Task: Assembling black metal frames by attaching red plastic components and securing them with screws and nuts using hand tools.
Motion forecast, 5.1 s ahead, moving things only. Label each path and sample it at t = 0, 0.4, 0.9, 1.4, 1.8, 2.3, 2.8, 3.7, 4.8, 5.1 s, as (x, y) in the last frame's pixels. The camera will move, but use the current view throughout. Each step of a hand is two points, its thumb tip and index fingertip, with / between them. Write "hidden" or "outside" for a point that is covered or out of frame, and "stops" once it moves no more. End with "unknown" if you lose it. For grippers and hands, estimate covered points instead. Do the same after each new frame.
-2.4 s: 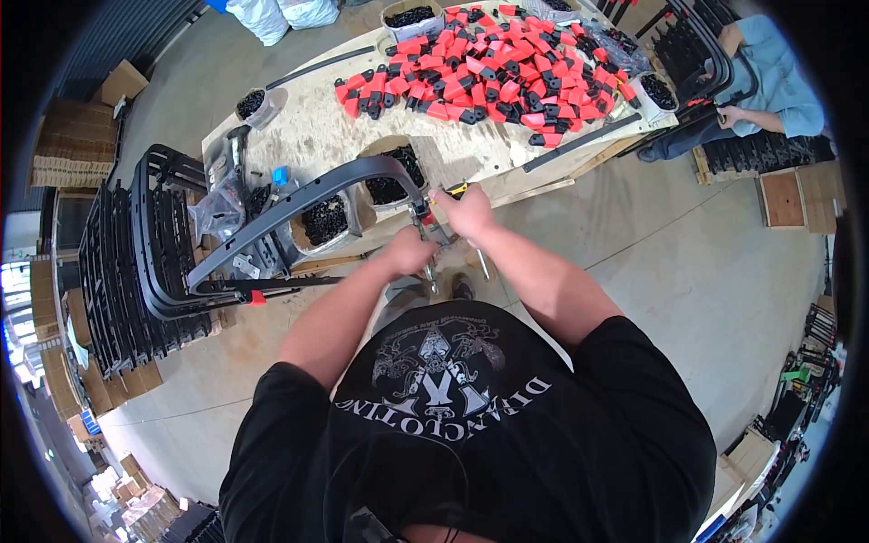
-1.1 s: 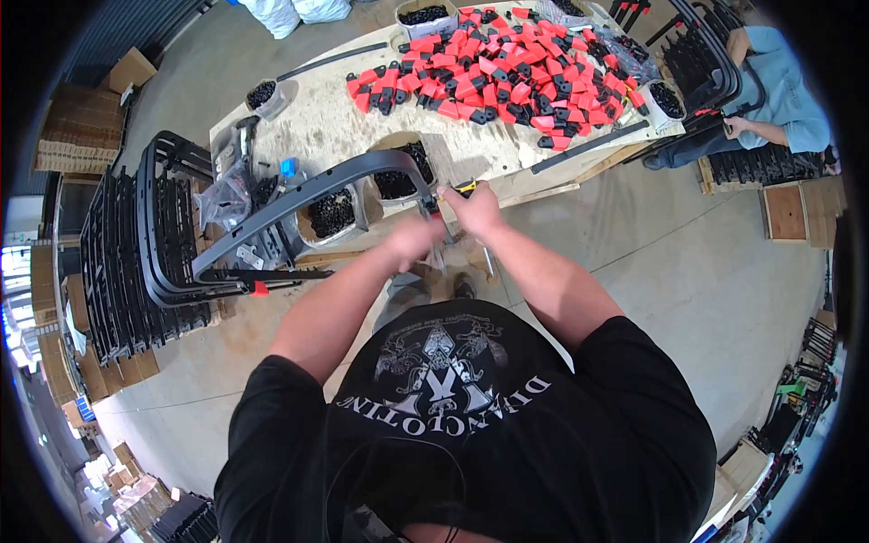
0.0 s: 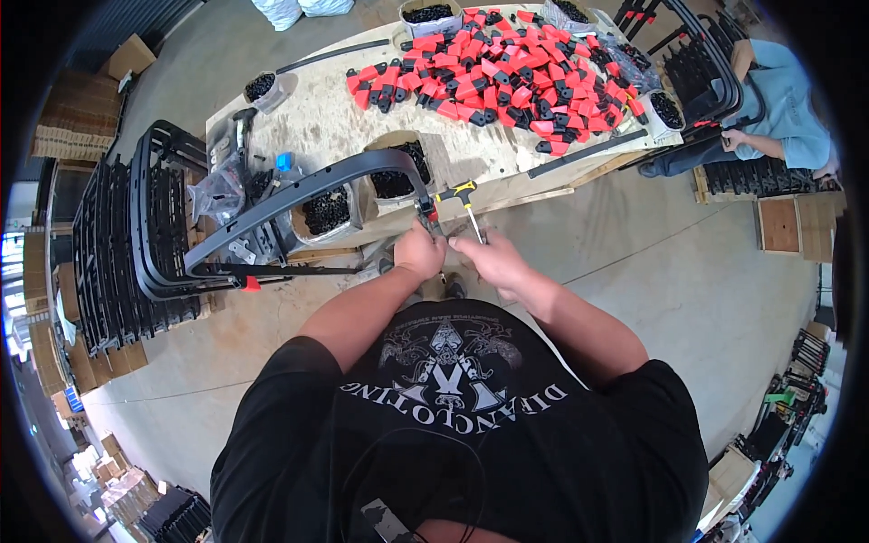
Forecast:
yellow and black T-handle hex key: (463, 193) (460, 193) (449, 195) (444, 197) (447, 197) (459, 193) (461, 193) (451, 189) (350, 251) (321, 253)
metal ratchet wrench: (428, 233) (401, 250) (395, 260) (407, 244) (428, 246) (430, 243) (431, 234) (345, 263) (297, 247) (289, 224)
left hand: (439, 241)/(418, 232) (409, 233)/(409, 241) (403, 246)/(403, 251) (430, 233)/(425, 243) (436, 240)/(433, 250) (444, 249)/(422, 240) (444, 247)/(421, 238) (353, 254)/(355, 259) (293, 247)/(294, 239) (293, 283)/(298, 283)
right hand: (455, 246)/(470, 239) (455, 213)/(468, 184) (443, 203)/(447, 187) (441, 206)/(449, 188) (441, 206)/(448, 187) (461, 243)/(463, 236) (462, 243)/(469, 261) (442, 201)/(460, 186) (317, 266)/(328, 253) (270, 231)/(275, 224)

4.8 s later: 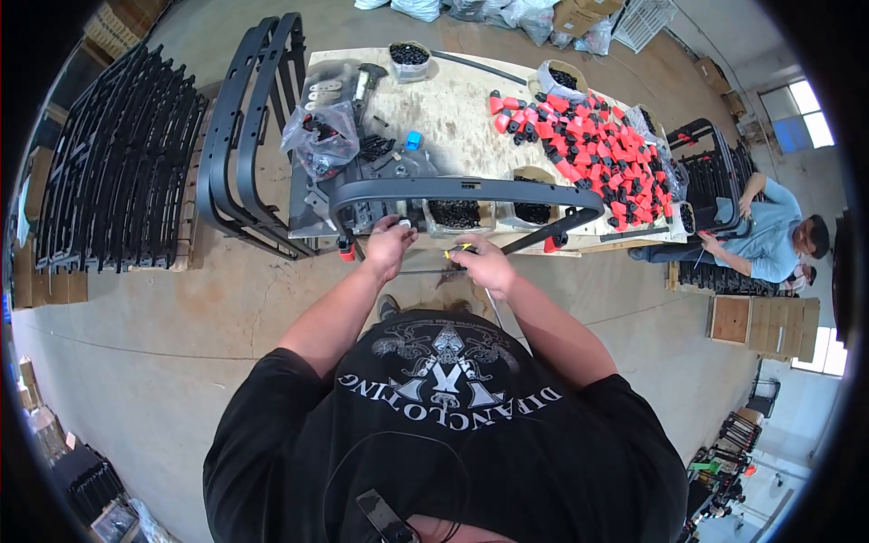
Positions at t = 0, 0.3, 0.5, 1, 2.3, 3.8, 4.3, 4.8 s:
black metal frame with red hinges: (462, 187) (462, 187) (462, 187) (468, 188) (468, 198) (457, 202) (456, 209) (453, 218)
yellow and black T-handle hex key: (463, 251) (433, 242) (427, 168) stops
metal ratchet wrench: (403, 227) (405, 190) stops
left hand: (403, 225)/(400, 217) (393, 263)/(397, 264) (362, 290)/(365, 292) (353, 263)/(346, 257) (353, 251)/(347, 255) (345, 254)/(338, 260) (354, 255)/(331, 241) (357, 251)/(350, 242)
right hand: (453, 255)/(455, 246) (408, 199)/(408, 195) (397, 187)/(396, 185) (447, 267)/(447, 262) (560, 242)/(549, 247) (532, 248)/(547, 238) (536, 252)/(541, 249) (537, 259)/(546, 254)

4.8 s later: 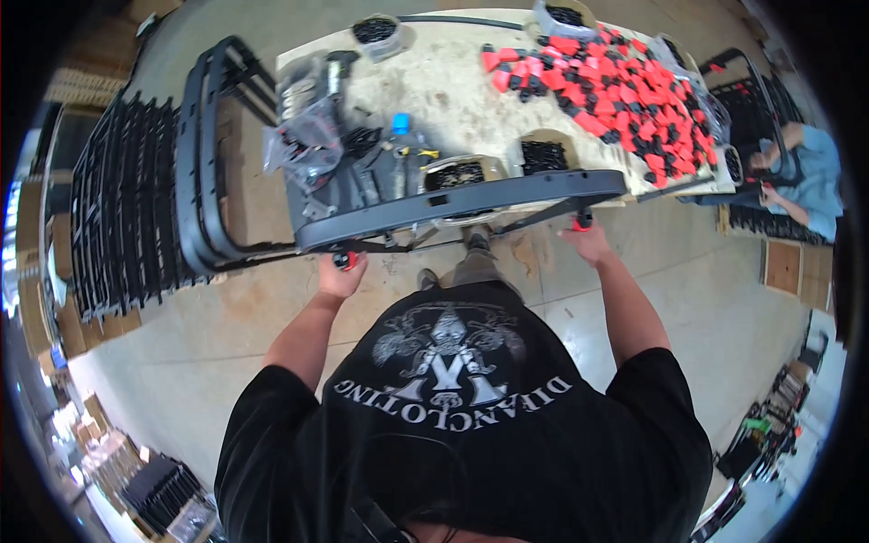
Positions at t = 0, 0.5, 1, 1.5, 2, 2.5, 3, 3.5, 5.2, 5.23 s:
left hand: (364, 257)/(355, 248) (362, 259)/(350, 253) (367, 260)/(348, 249) (281, 215)/(281, 204) (329, 168)/(322, 145) (320, 163)/(316, 145) (332, 166)/(330, 150) (334, 169)/(334, 155) (432, 206)/(422, 189) (431, 204)/(420, 188)
right hand: (563, 232)/(573, 223) (555, 212)/(569, 200) (616, 121)/(626, 104) (438, 127)/(447, 118) (440, 137)/(450, 127) (437, 133)/(442, 123) (434, 138)/(442, 126) (435, 136)/(445, 129) (435, 125)/(447, 114) (435, 125)/(446, 113)

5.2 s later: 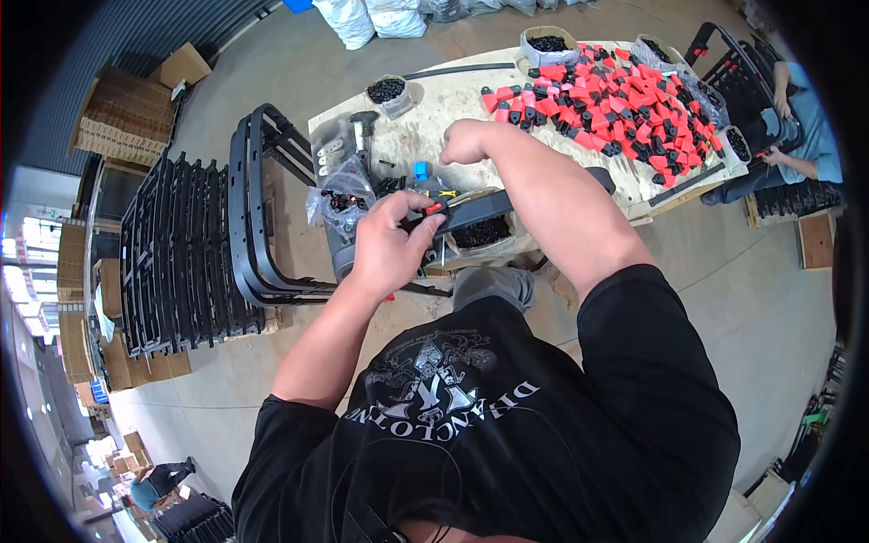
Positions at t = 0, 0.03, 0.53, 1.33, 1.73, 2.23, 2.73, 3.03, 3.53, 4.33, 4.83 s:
black metal frame with red hinges: (464, 213) (464, 213) (464, 213) (464, 213) (464, 213) (464, 213) (492, 210) (493, 208) (462, 214) stops
left hand: (438, 224)/(428, 211) (437, 223)/(427, 210) (433, 227)/(425, 213) (430, 219)/(432, 214) (427, 222)/(432, 215) (467, 177)/(471, 164) (498, 228)/(486, 206) (510, 229)/(487, 210) (425, 202)/(424, 206) (427, 224)/(427, 221) (365, 237)/(362, 250)
right hand: (445, 166)/(455, 156) (445, 166)/(455, 155) (445, 165)/(454, 157) (443, 164)/(454, 157) (443, 165)/(457, 160) (443, 152)/(456, 152) (438, 151)/(446, 140) (436, 153)/(447, 145) (445, 152)/(456, 147) (446, 150)/(462, 151) (450, 98)/(457, 95)

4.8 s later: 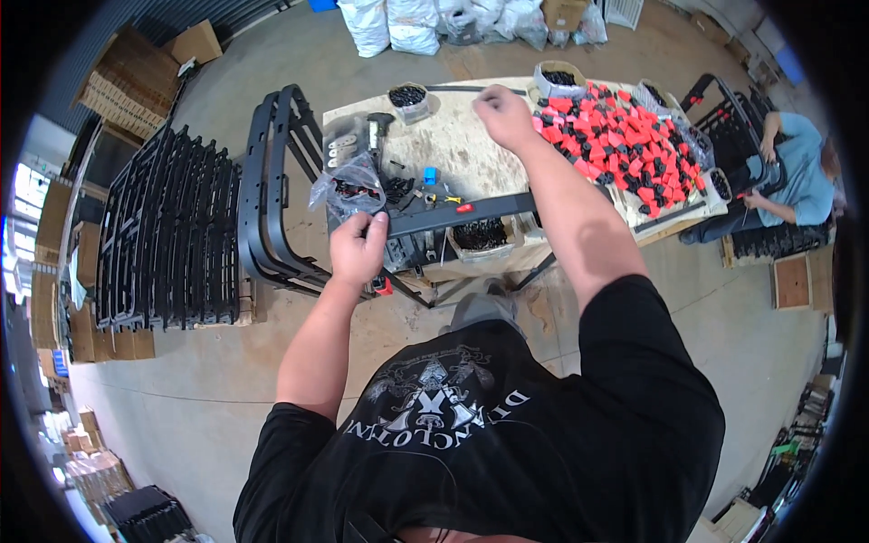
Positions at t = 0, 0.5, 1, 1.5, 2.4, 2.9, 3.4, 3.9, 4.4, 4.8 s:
black metal frame with red hinges: (482, 208) (500, 263) (646, 255) (726, 215) (708, 176) stops
plain black metal frame: (251, 187) (251, 187) (251, 187) (251, 187) (251, 187) (247, 181) (220, 188) (209, 293) (331, 295) (417, 337)
small red and black plastic latch: (464, 208) (471, 268) (633, 256) hidden hidden hidden hidden hidden hidden hidden
left hand: (384, 219)/(377, 232) (382, 275)/(376, 289) (553, 252)/(533, 270) (702, 211)/(686, 219) (580, 244)/(571, 246) (236, 223)/(226, 232) (217, 235)/(228, 246) (258, 343)/(270, 356) (466, 322)/(463, 320) (307, 394)/(303, 400)
right hand: (479, 106)/(484, 106) (605, 223)/(603, 227) (714, 228)/(710, 234) (703, 351)/(702, 353) (661, 337)/(658, 339) (616, 323)/(617, 327) (546, 331)/(553, 327) (547, 322)/(557, 323) (457, 327)/(443, 292) (518, 314)/(520, 296)

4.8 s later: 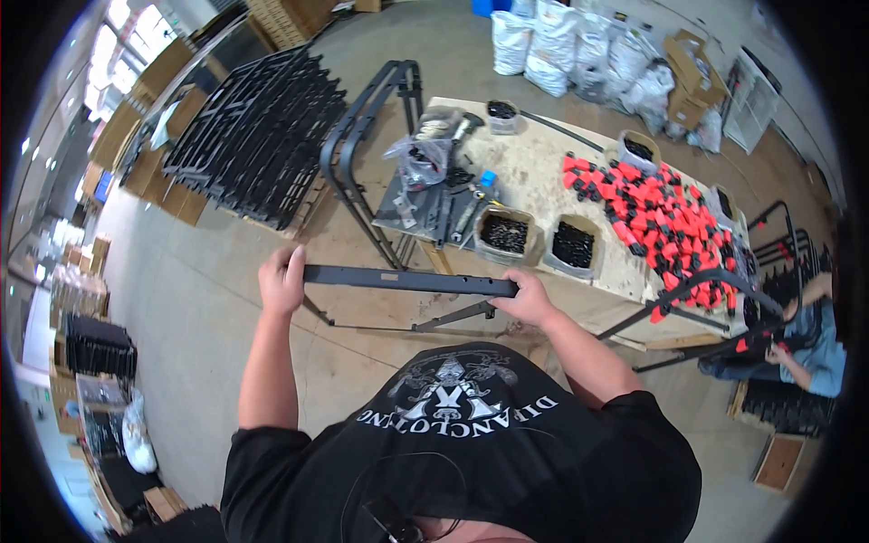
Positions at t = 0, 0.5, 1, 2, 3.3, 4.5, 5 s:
plain black metal frame: (407, 280) (478, 270) (510, 249) (523, 219) (513, 223) stops
left hand: (302, 249)/(296, 253) (329, 227)/(332, 247) (397, 202)/(399, 212) (425, 171)/(420, 185) (368, 262)/(369, 271) (516, 253)/(519, 241) (517, 236)/(516, 235)
right hand: (494, 302)/(504, 290) (570, 294)/(585, 288) (592, 279)/(604, 279) (593, 302)/(617, 299) (573, 240)/(574, 239) (582, 329)/(582, 341) (584, 388)/(582, 395)

